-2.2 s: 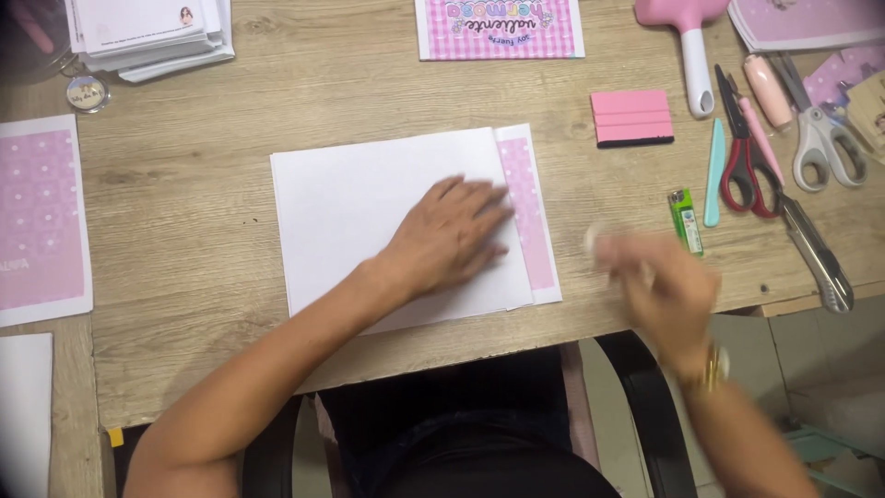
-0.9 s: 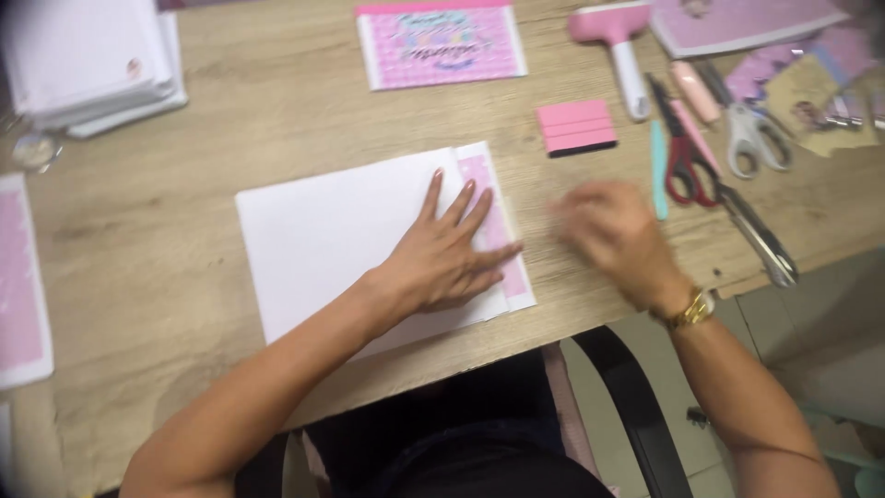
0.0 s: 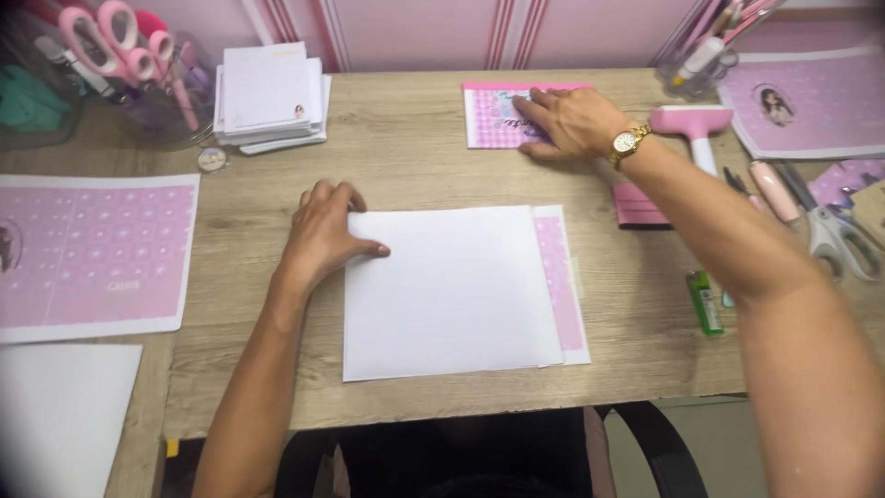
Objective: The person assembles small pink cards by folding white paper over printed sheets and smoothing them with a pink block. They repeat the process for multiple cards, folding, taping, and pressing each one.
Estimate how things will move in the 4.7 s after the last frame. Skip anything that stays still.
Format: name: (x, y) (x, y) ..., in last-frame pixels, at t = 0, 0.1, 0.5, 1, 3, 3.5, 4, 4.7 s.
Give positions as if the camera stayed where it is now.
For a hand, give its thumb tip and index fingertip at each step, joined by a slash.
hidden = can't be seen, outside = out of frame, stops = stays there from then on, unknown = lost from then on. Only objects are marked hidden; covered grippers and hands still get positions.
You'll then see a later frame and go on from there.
pink squeegee with black edge: (637, 206) (637, 206) (637, 206) (637, 206) (637, 206) (637, 206) (637, 206) (554, 236)
pink gingham notepad with lettering: (523, 115) (523, 115) (525, 98) (530, 68) (497, 146) (556, 141) (540, 142) (540, 142)
left hand: (387, 256)/(359, 213) (386, 253)/(359, 211) (383, 245)/(362, 210) (349, 212)/(358, 190) unknown
right hand: (519, 146)/(515, 98) (519, 143)/(507, 100) (523, 127)/(507, 87) (578, 72)/(549, 58) (510, 162)/(488, 140) (559, 163)/(553, 130) (647, 206)/(627, 178) (581, 250)/(568, 241)

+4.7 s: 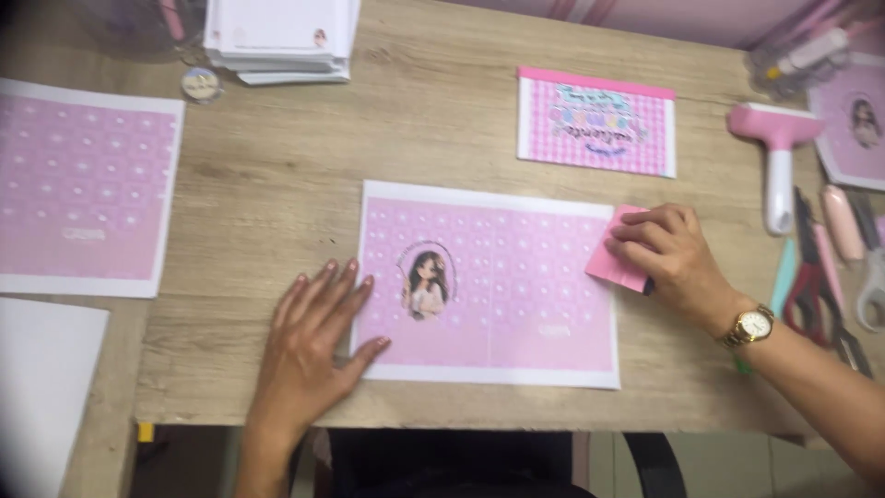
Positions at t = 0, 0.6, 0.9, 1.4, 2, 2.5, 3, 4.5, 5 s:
pink squeegee with black edge: (622, 252) (379, 210) (578, 219) (491, 239) (575, 270) (407, 290) (565, 299) (360, 370) (431, 378)
left hand: (387, 340)/(373, 276) (390, 333)/(373, 272) (383, 334)/(372, 274) (379, 325)/(362, 252) (368, 330)/(349, 256) (373, 346)/(338, 248) (361, 356)/(353, 265) (331, 315)/(360, 259) (365, 381)/(357, 258)
right hand: (621, 250)/(608, 238) (374, 222)/(374, 208) (565, 219)/(564, 204) (490, 253)/(487, 246) (572, 277)/(566, 257) (402, 292)/(403, 293) (558, 308)/(551, 287) (353, 350)/(364, 360) (451, 370)/(443, 361)

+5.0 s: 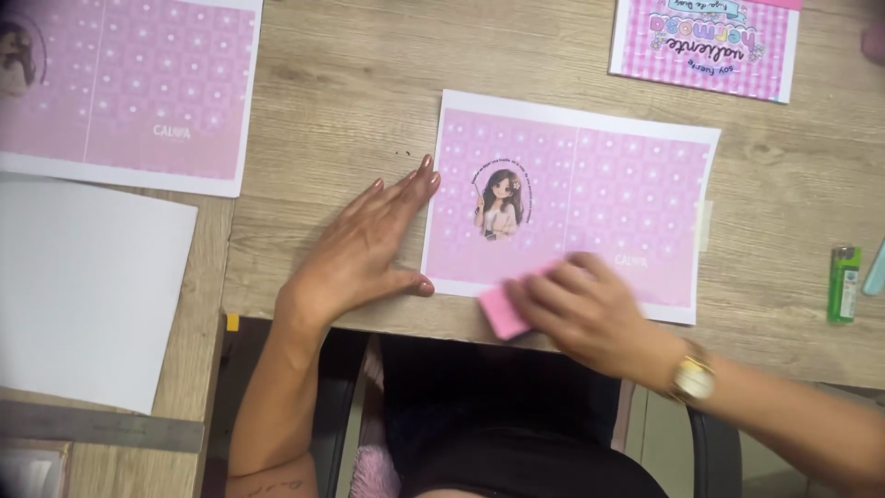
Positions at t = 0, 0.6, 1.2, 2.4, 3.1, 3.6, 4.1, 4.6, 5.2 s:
pink squeegee with black edge: (514, 304) (473, 309) (604, 210) (487, 171) (594, 336) (815, 252) (811, 218) (830, 231) (830, 231)
small strip of masking tape: (705, 225) (705, 225) (705, 225) (705, 225) (705, 225) (705, 225) (705, 225) (722, 218) (709, 393)
left hand: (435, 306)/(436, 180) (436, 304)/(421, 162) (433, 302)/(455, 202) (442, 304)/(428, 176) (432, 299)/(454, 204) (431, 289)/(442, 193) (618, 175)/(664, 115) (720, 123)/(698, 114) (694, 135)/(716, 104)
right hand: (525, 303)/(516, 294) (500, 289)/(481, 273) (617, 205)/(626, 209) (500, 166)/(501, 165) (598, 340)/(578, 324) (792, 255)/(807, 239) (741, 221)/(763, 192) (711, 201)/(724, 200) (708, 381)/(708, 376)

